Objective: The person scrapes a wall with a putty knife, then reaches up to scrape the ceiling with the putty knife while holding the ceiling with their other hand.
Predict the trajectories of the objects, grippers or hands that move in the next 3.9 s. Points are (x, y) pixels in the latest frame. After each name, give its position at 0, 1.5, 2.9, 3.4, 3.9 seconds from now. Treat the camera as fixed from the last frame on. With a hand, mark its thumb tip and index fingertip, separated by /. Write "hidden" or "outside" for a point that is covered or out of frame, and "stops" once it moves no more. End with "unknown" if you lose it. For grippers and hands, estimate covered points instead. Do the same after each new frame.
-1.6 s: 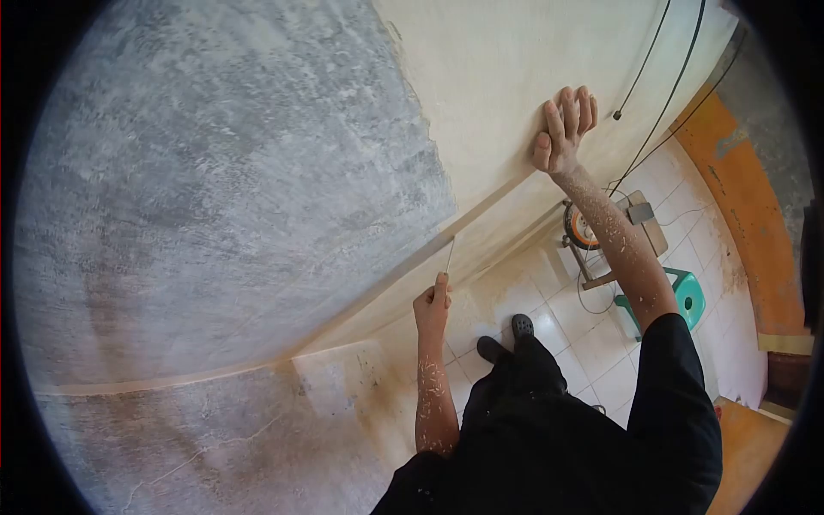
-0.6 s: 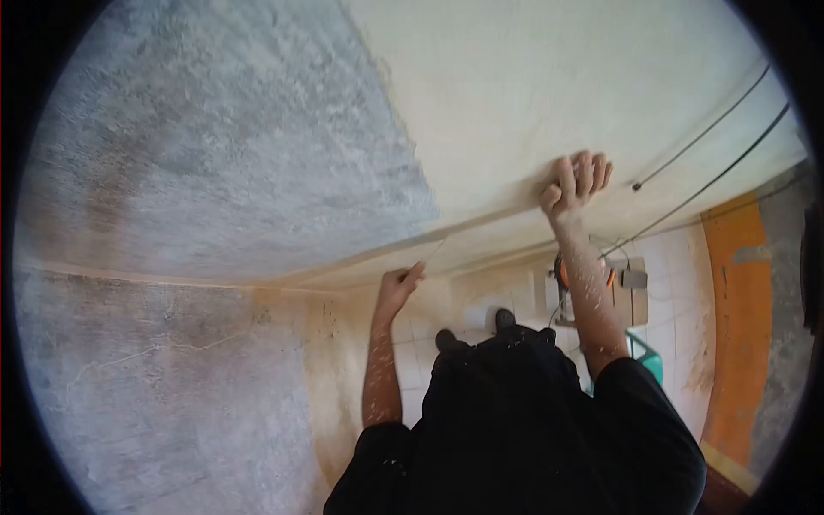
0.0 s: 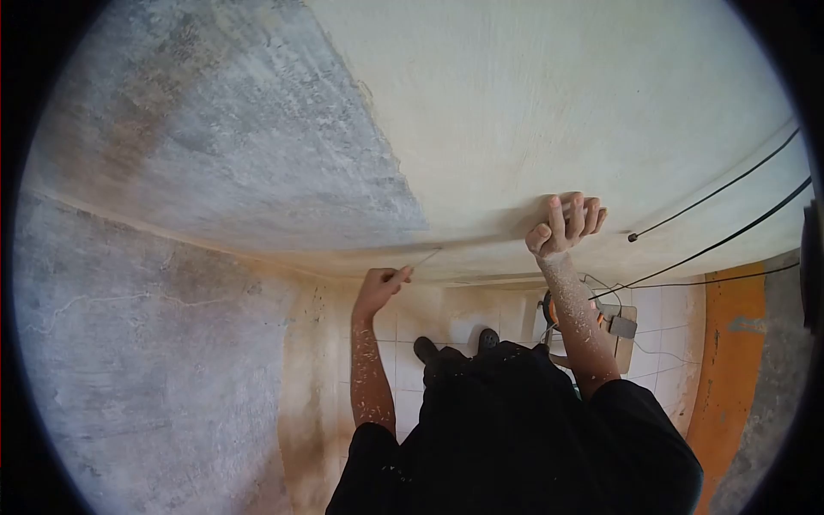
metal putty knife: (417, 264) (398, 268) (410, 256) (394, 256) (419, 270)
left hand: (408, 270)/(405, 286) (401, 278)/(404, 284) (408, 270)/(409, 282) (394, 268)/(408, 284) (417, 279)/(429, 291)
right hand: (543, 231)/(548, 195) (529, 220)/(567, 197) (521, 233)/(564, 192) (527, 242)/(561, 191) (523, 235)/(543, 198)

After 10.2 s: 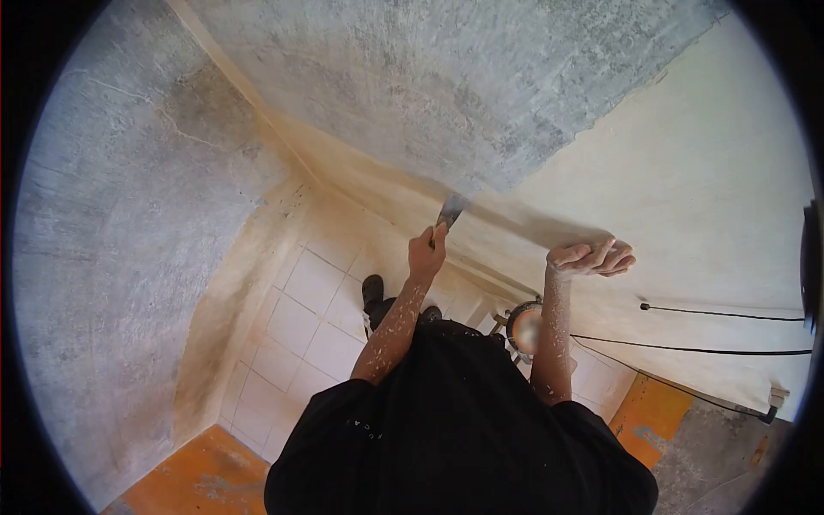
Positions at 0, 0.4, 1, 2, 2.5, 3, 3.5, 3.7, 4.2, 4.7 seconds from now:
metal putty knife: (445, 220) (445, 223) (453, 222) (448, 226) (446, 222) (452, 224) (453, 226) (446, 232) (464, 219) (457, 225)
left hand: (444, 227)/(437, 242) (444, 229)/(438, 246) (452, 227)/(449, 241) (446, 231)/(441, 250) (446, 229)/(442, 244) (449, 229)/(445, 244) (452, 236)/(445, 247) (443, 242)/(437, 254) (462, 230)/(453, 242) (456, 233)/(450, 245)
right hand: (586, 250)/(613, 236) (586, 251)/(612, 238) (584, 251)/(609, 236) (585, 250)/(610, 236) (585, 254)/(608, 238) (582, 248)/(611, 235) (570, 229)/(617, 240) (564, 227)/(616, 239) (529, 229)/(583, 246) (536, 228)/(583, 243)

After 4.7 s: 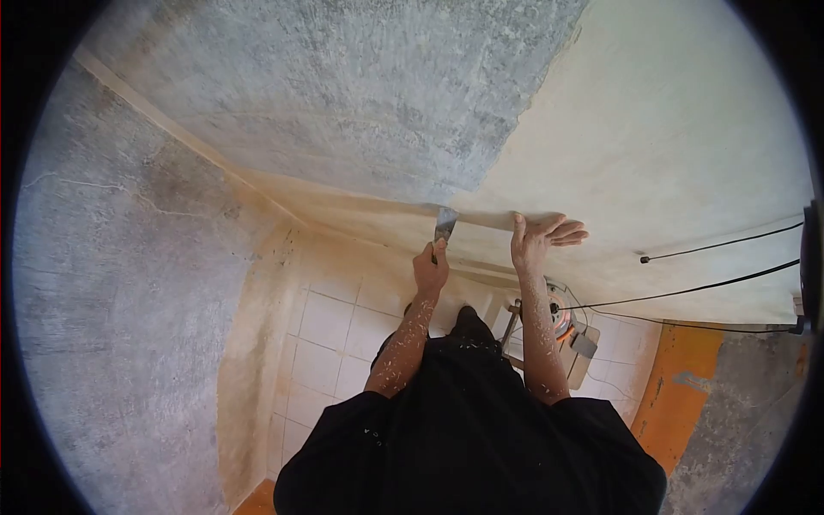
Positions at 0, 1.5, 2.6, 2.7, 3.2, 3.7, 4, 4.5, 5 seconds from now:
metal putty knife: (442, 233) (444, 230) (449, 222) (439, 236) (437, 225) (442, 222) (454, 183) (431, 222) (435, 228)
left hand: (442, 242)/(440, 255) (442, 242)/(440, 253) (445, 234)/(442, 249) (440, 239)/(436, 255) (436, 234)/(433, 248) (436, 233)/(435, 245) (450, 198)/(449, 209) (432, 229)/(427, 244) (438, 236)/(431, 247)

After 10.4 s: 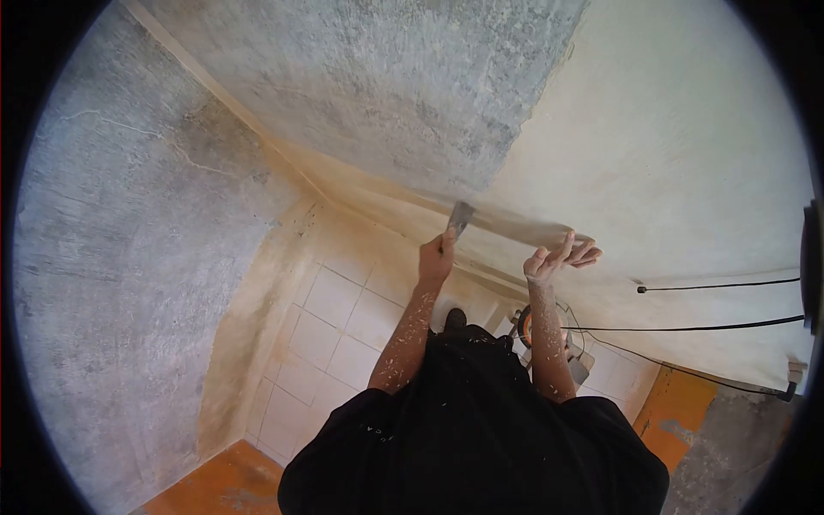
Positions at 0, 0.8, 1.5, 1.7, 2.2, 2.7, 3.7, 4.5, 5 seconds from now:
metal putty knife: (455, 227) (457, 227) (480, 205) (454, 224) (453, 226) (450, 225) (460, 215) stops
left hand: (448, 232)/(445, 248) (452, 234)/(448, 251) (475, 211)/(470, 230) (452, 228)/(448, 245) (452, 231)/(445, 247) (449, 230)/(444, 248) (455, 224)/(454, 242) stops

